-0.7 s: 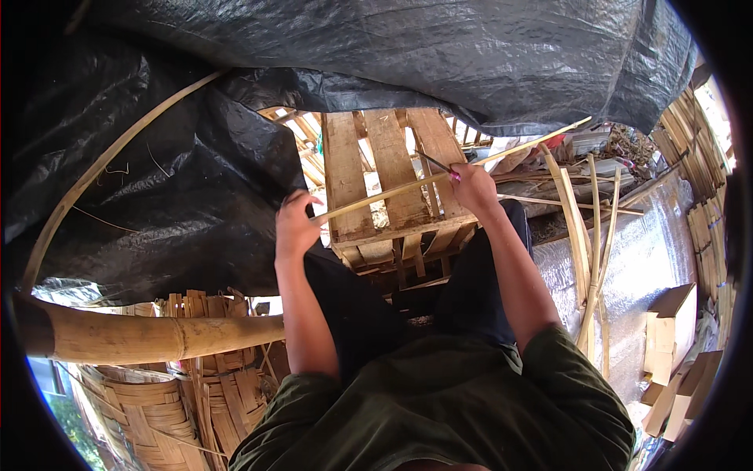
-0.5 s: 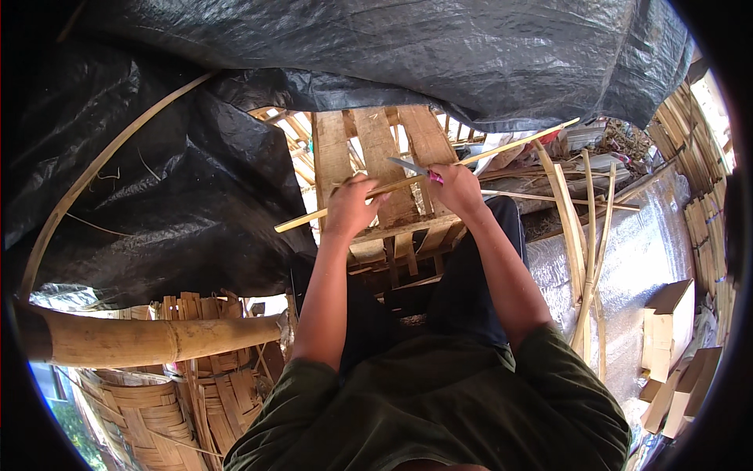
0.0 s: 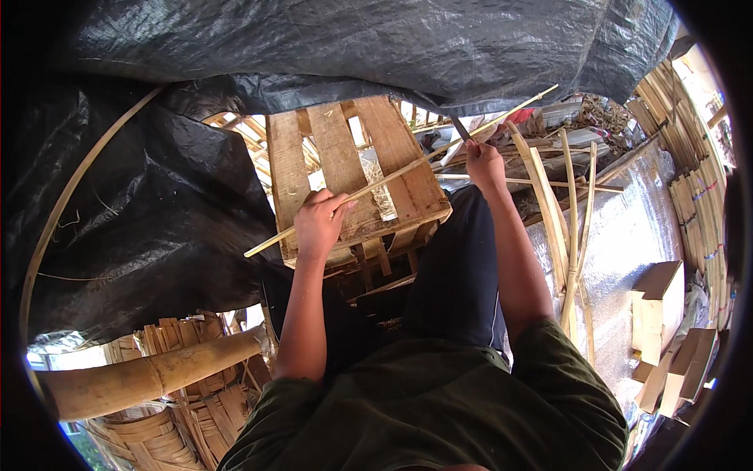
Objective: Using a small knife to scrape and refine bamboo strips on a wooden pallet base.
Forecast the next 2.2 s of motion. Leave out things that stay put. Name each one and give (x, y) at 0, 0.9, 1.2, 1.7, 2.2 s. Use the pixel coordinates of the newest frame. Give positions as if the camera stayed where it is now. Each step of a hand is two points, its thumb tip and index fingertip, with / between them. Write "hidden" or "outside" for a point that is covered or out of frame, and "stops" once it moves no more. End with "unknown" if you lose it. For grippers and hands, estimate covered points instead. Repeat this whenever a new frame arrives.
small knife with pink handle: (464, 133) (444, 142) (424, 151) (466, 135) (480, 126)
right hand: (467, 141)/(471, 151) (451, 142)/(452, 159) (441, 153)/(442, 165) (471, 145)/(468, 152) (476, 138)/(473, 153)

